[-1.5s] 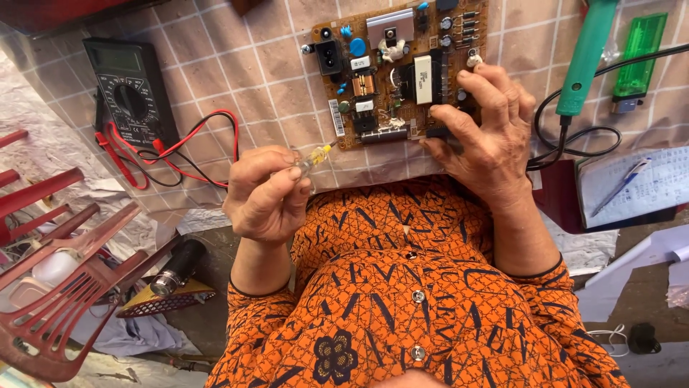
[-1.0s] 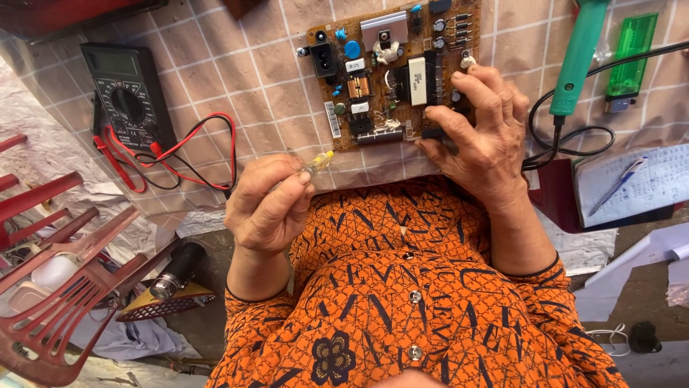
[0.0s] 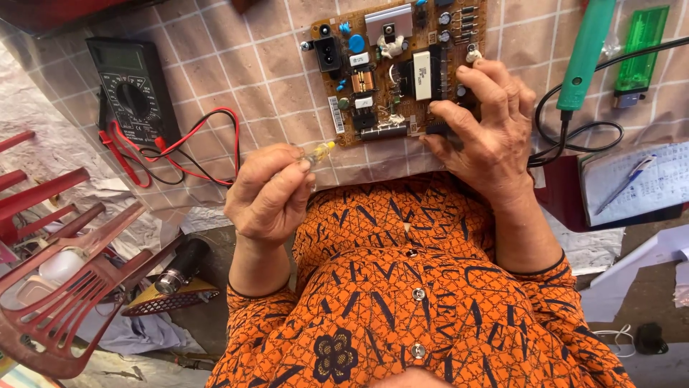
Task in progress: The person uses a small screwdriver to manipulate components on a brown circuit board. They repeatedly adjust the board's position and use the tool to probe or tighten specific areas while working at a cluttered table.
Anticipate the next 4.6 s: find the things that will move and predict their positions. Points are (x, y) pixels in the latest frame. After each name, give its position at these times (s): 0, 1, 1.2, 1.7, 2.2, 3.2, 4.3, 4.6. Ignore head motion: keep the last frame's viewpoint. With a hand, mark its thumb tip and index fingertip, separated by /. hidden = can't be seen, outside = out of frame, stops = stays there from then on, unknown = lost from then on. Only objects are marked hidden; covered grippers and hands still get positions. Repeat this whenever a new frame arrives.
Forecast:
small clear and yellow screwdriver: (318, 153) (307, 145) (311, 142) (297, 126) outside (389, 11) (420, 13) (404, 19)
light brown circuit board with white transformer: (397, 72) (401, 76) (400, 66) (407, 44) stops
left hand: (314, 171)/(307, 168) (302, 156)/(291, 151) (308, 164)/(301, 159) (298, 155)/(280, 144) (430, 14)/outside (384, 45)/(374, 34) (407, 63)/(408, 50) (400, 66)/(399, 56)
right hand: (415, 126)/(433, 101) (415, 148)/(433, 108) (415, 140)/(439, 107) (454, 126)/(459, 98) (486, 126)/(466, 123) (488, 125)/(468, 124) (488, 126)/(474, 123) (483, 129)/(473, 123)

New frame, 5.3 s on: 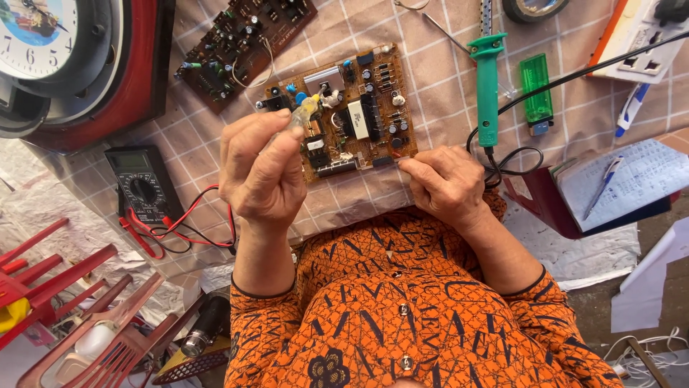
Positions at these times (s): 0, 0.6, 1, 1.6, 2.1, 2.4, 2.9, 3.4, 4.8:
small clear and yellow screwdriver: (303, 114) (319, 143) (379, 106) (393, 104) (400, 104) (398, 104) (179, 166) (280, 128) (297, 131)
left hand: (301, 135)/(307, 131) (305, 165)/(295, 161) (371, 128)/(375, 123) (393, 128)/(407, 120) (404, 132)/(414, 118) (405, 135)/(405, 100) (146, 216)/(113, 222) (276, 152)/(269, 143) (302, 163)/(300, 161)

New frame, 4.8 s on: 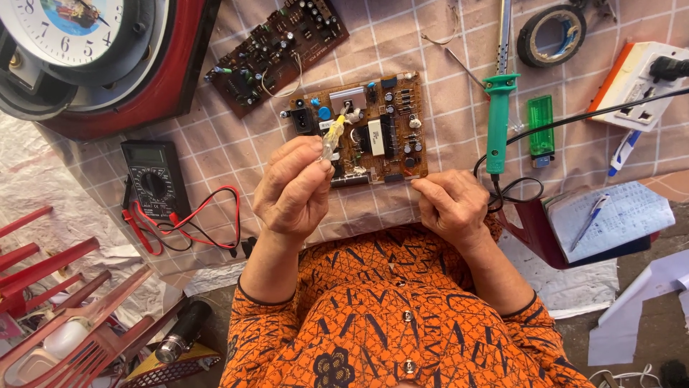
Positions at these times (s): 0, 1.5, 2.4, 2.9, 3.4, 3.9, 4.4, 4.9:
small clear and yellow screwdriver: (333, 137) (310, 188) (459, 173) (465, 111) (442, 111) (380, 146) (375, 154) (372, 153)
light brown circuit board with white transformer: (360, 133) (360, 133) (360, 133) (360, 133) (366, 135) (371, 134) stops
left hand: (333, 166)/(332, 164) (312, 211)/(308, 216) (284, 129)/(276, 105) (291, 124)/(292, 120) (287, 119)/(289, 115) (288, 122)/(289, 118) (290, 123)/(290, 117) (284, 125)/(284, 119)
right hand: (429, 183)/(416, 185) (426, 186)/(413, 187) (461, 178)/(478, 171) (473, 123)/(487, 107) (443, 121)/(458, 105) (382, 162)/(397, 146) (374, 171)/(386, 156) (368, 166)/(379, 153)

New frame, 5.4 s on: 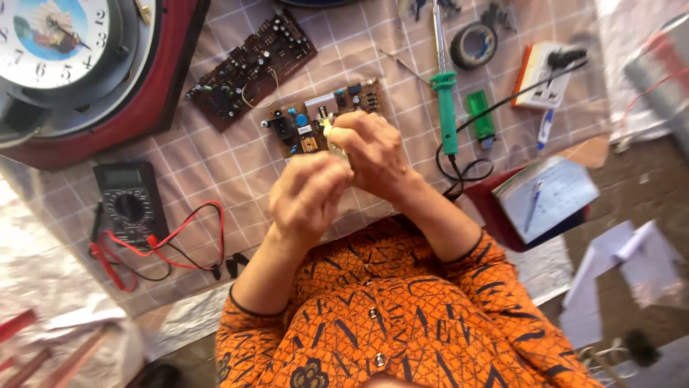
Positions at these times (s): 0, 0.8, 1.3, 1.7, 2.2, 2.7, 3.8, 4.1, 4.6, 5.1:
small clear and yellow screwdriver: (332, 140) (322, 127) (281, 138) (247, 147) (252, 144) (249, 136) (250, 126) (243, 130) (240, 124) hidden
light brown circuit board with white transformer: (328, 129) (328, 129) (336, 133) (340, 136) stops
left hand: (350, 173)/(349, 169) (318, 147)/(313, 136) (264, 167)/(246, 145) (242, 166)/(230, 147) (252, 156)/(242, 135) (245, 153)/(233, 132) (255, 136)/(255, 111) (252, 139)/(224, 111) (237, 127)/(232, 110) (229, 123)/(247, 114)
right hand: (321, 160)/(328, 135) (395, 154)/(387, 154) (397, 150)/(388, 152) (396, 151)/(387, 154) stops

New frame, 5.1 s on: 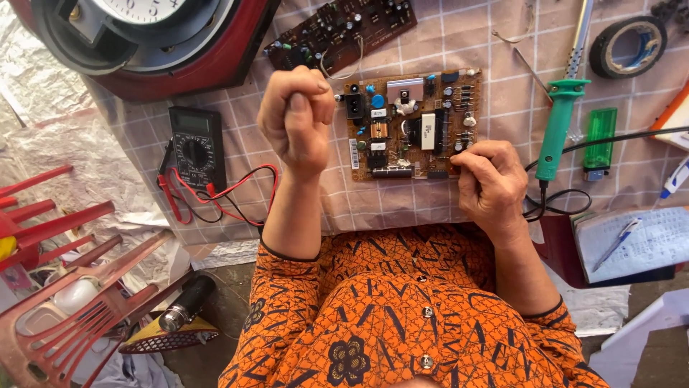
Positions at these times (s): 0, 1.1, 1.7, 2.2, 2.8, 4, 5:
small clear and yellow screwdriver: hidden (292, 111) hidden hidden (267, 140) (301, 125) (278, 129)
left hand: (302, 95)/(323, 89) (310, 105)/(295, 111) (280, 96)/(307, 113) (299, 109)/(315, 127) (283, 139)/(290, 105) (327, 114)/(319, 78) (271, 140)/(283, 80)
right hand: (463, 160)/(456, 159) (459, 161)/(451, 157) (461, 158)/(453, 155) (461, 161)/(452, 157) (441, 164)/(441, 142) (450, 159)/(447, 146) (452, 156)/(446, 144)

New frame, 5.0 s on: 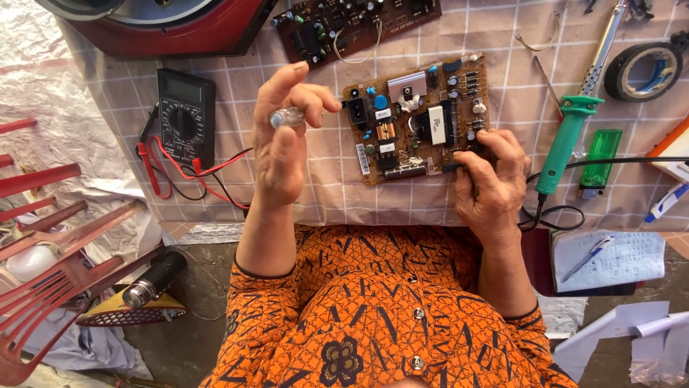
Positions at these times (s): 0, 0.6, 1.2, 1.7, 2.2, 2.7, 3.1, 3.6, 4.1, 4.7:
small clear and yellow screwdriver: (293, 116) (301, 114) (313, 114) (283, 124) (306, 120) (300, 115) (288, 112) (278, 119) (285, 128) (281, 123)
left hand: (286, 128)/(304, 65) (307, 131)/(330, 115) (320, 129)/(324, 109) (282, 132)/(287, 93) (332, 134)/(313, 115) (307, 124)/(324, 108) (288, 126)/(301, 74) (305, 121)/(295, 101) (324, 137)/(287, 118) (314, 133)/(294, 112)

